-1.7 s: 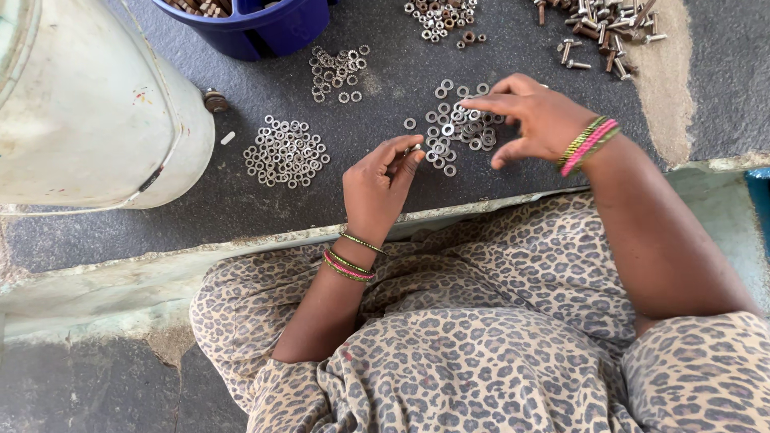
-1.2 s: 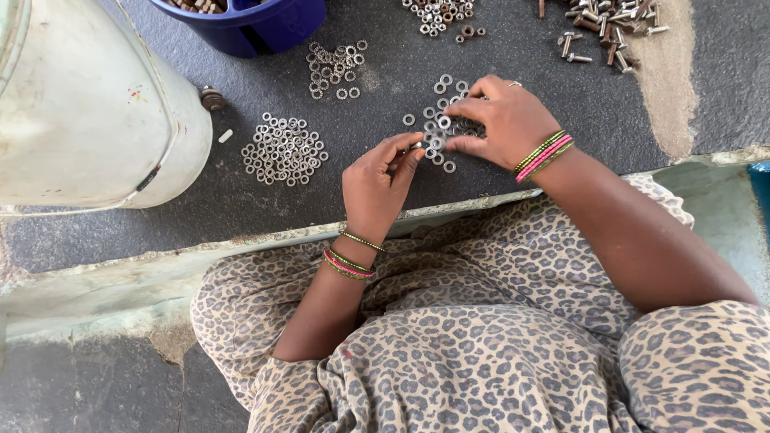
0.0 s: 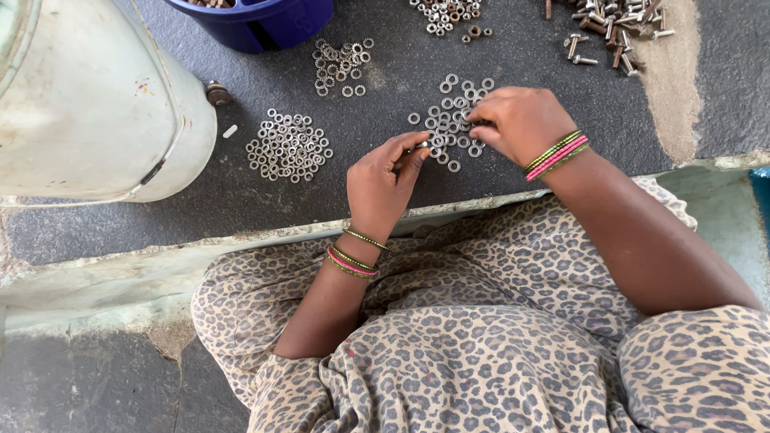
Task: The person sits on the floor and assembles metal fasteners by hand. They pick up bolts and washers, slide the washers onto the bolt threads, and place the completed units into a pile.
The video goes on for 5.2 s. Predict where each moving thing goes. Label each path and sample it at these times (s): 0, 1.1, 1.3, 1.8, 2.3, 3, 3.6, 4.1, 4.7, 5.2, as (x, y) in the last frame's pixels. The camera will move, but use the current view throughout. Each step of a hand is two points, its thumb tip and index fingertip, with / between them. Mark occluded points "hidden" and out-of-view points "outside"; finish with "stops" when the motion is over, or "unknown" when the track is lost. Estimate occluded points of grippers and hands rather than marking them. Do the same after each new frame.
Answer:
steel hex bolt: (420, 146) (417, 147) (420, 147) (422, 148) (418, 144) (416, 134) (408, 137) (403, 131) (390, 123) (387, 119)
flat steel washer: (472, 125) (449, 128) (436, 146) (432, 146) (422, 142) (419, 134) (413, 135) (407, 130) (393, 121) hidden
small steel nut: hidden hidden hidden hidden hidden hidden hidden (468, 23) (425, 82) (387, 112)
left hand: (428, 150)/(424, 132) (430, 154)/(421, 132) (431, 153)/(418, 132) (432, 156)/(420, 133) (424, 157)/(416, 122) (417, 148)/(412, 123) (409, 147)/(403, 123) (404, 145)/(396, 115) (392, 136)/(384, 108) (388, 131)/(383, 109)
right hand: (470, 132)/(475, 118) (461, 125)/(451, 116) (447, 142)/(434, 134) (441, 141)/(433, 135) (434, 146)/(426, 128) (459, 113)/(458, 103) (431, 49)/(429, 25) (477, 36)/(471, 25) (433, 95)/(429, 80) (401, 116)/(382, 107)

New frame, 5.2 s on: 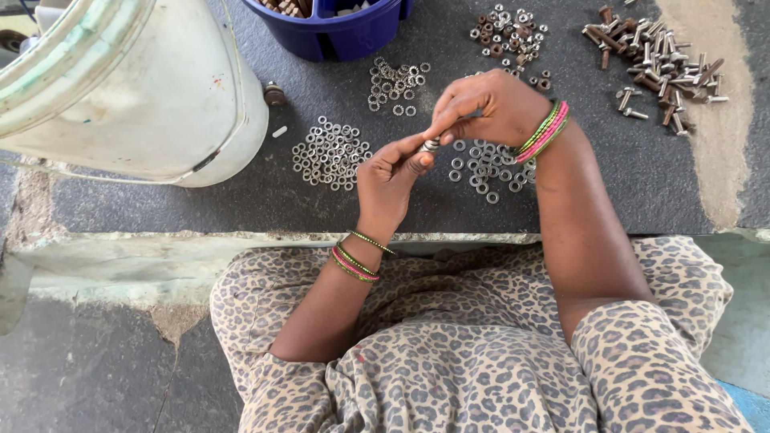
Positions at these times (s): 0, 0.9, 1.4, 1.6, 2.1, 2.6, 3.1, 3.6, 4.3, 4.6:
steel hex bolt: (430, 146) (426, 148) (417, 143) (408, 140) (377, 133) (400, 142) (408, 146) (410, 147) (294, 119) (295, 121)
small steel nut: (433, 140) (429, 141) (420, 136) (411, 133) (377, 128) (402, 138) (412, 139) (413, 141) hidden hidden
left hand: (428, 157)/(426, 136) (420, 155)/(423, 138) (415, 155)/(413, 134) (407, 151)/(403, 131) (380, 143)/(377, 128) (404, 154)/(392, 132) (410, 160)/(399, 140) (415, 159)/(403, 140) (297, 126)/(293, 111) (304, 123)/(293, 108)
right hand: (445, 145)/(430, 134) (432, 139)/(440, 131) (428, 144)/(424, 128) (435, 133)/(409, 90) (447, 138)/(404, 75) (417, 141)/(405, 123) (423, 136)/(417, 125) (410, 132)/(427, 139) (622, 63)/(637, 23) (624, 61)/(636, 34)

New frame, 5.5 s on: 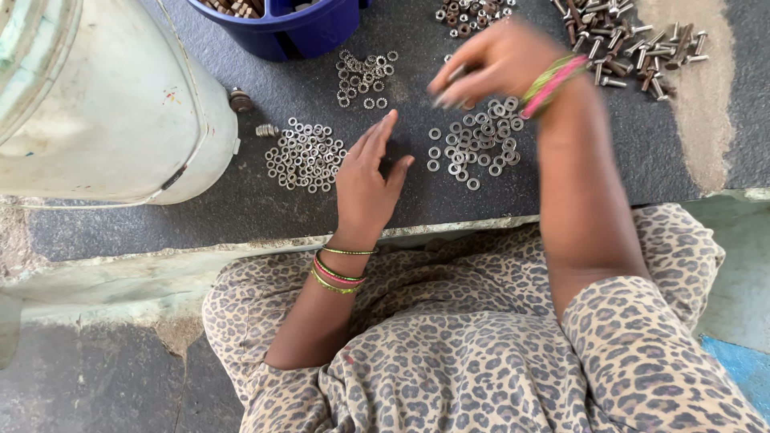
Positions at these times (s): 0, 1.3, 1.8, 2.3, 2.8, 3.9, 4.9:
handful of steel bolts: (450, 91) (411, 127) stops
steel hex bolt: hidden (390, 134) (403, 153) (447, 186) (440, 176) (442, 175) (445, 180)
handful of steel washers: (481, 140) (481, 140) (483, 148) (484, 156) (505, 125) (502, 145) (515, 112)
left hand: (411, 159)/(392, 110) (388, 144)/(382, 130) (398, 165)/(403, 145) (447, 194)/(453, 184) (442, 184)/(447, 166) (446, 182)/(452, 165) (448, 189)/(454, 172)
right hand: (450, 99)/(443, 88) (439, 141)/(439, 128) (443, 169)/(433, 133) (458, 159)/(451, 112) (442, 182)/(444, 127) (484, 192)/(472, 119) (496, 102)/(515, 112)

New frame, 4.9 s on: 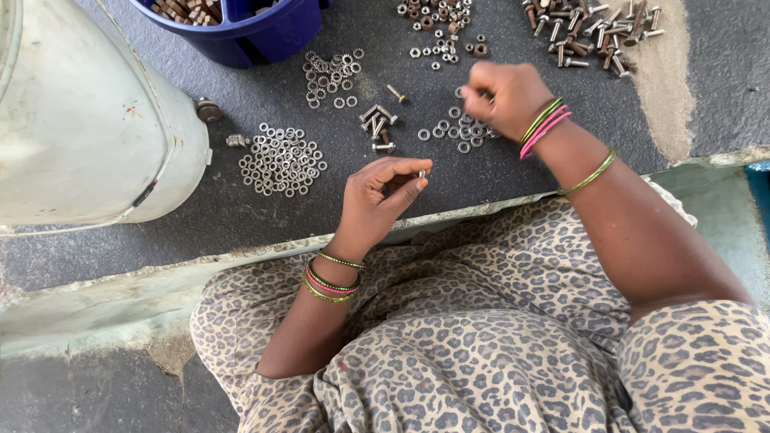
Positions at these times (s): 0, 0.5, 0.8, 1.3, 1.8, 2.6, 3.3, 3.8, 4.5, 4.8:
steel hex bolt: (421, 174) (421, 177) (422, 176) (407, 166) (405, 162) (419, 165) (426, 176) stops
handful of steel washers: (482, 100) (499, 120) (478, 147) (473, 195) (462, 142) (445, 157) (437, 162) (434, 167) stops
left hand: (425, 183)/(429, 165) (424, 185)/(428, 168) (426, 182)/(428, 165) (411, 172)/(412, 154) (409, 168)/(411, 151) (419, 174)/(421, 154) (424, 180)/(427, 167) (427, 180)/(421, 174) stops
right hand: (465, 91)/(485, 99) (490, 90)/(493, 105) (458, 115)/(474, 137) (436, 178)/(459, 203) (470, 135)/(458, 118) (460, 166)/(430, 136) (452, 174)/(420, 142) (453, 167)/(416, 144) (448, 164)/(413, 153) (444, 164)/(415, 148)

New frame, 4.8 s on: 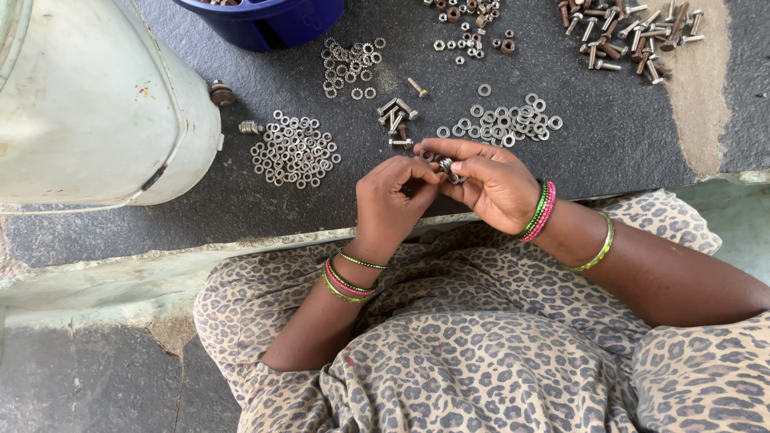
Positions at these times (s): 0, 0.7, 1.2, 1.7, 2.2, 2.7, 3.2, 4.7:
steel hex bolt: (438, 172) (440, 165) (429, 160) (418, 156) (453, 186) (450, 182) stops
handful of steel washers: (449, 168) (446, 165) (441, 157) (486, 113) (491, 111) (474, 125) (466, 153) hidden
left hand: (437, 179)/(432, 176) (434, 169)/(432, 153) (436, 173)/(442, 151) (426, 164)/(425, 141) (454, 193)/(462, 179) (456, 193)/(456, 174) (455, 190)/(451, 170) (458, 190)/(442, 164)
right hand: (456, 163)/(427, 145) (451, 162)/(426, 141) (451, 164)/(431, 141) (493, 127)/(478, 90) (504, 124)/(490, 90) (482, 127)/(463, 99) (464, 159)/(444, 140) (464, 158)/(463, 143)

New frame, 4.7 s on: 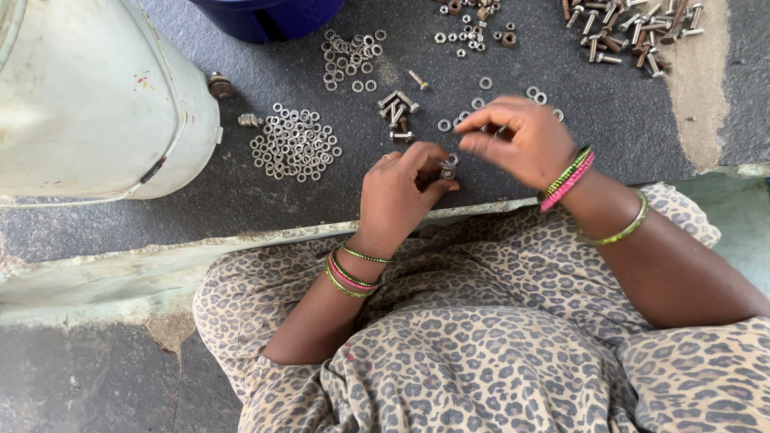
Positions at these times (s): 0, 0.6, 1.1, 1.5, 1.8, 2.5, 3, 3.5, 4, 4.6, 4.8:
flat steel washer: (452, 159) (455, 156) (443, 174) (445, 174) (444, 173) (443, 172) (443, 172) (443, 173) hidden hidden hidden
flat steel washer: hidden hidden (459, 124) (459, 124) (459, 124) (461, 139) (465, 142) (462, 143) (445, 171) stops
right hand: (462, 154)/(461, 139) (456, 163)/(455, 147) (449, 178)/(450, 167) (467, 182)/(469, 168) (459, 159)/(463, 110) (466, 150)/(462, 133) (469, 153)/(470, 141) (467, 148)/(459, 135) (452, 173)/(451, 161) (465, 143)/(470, 126) (442, 134)/(442, 120)

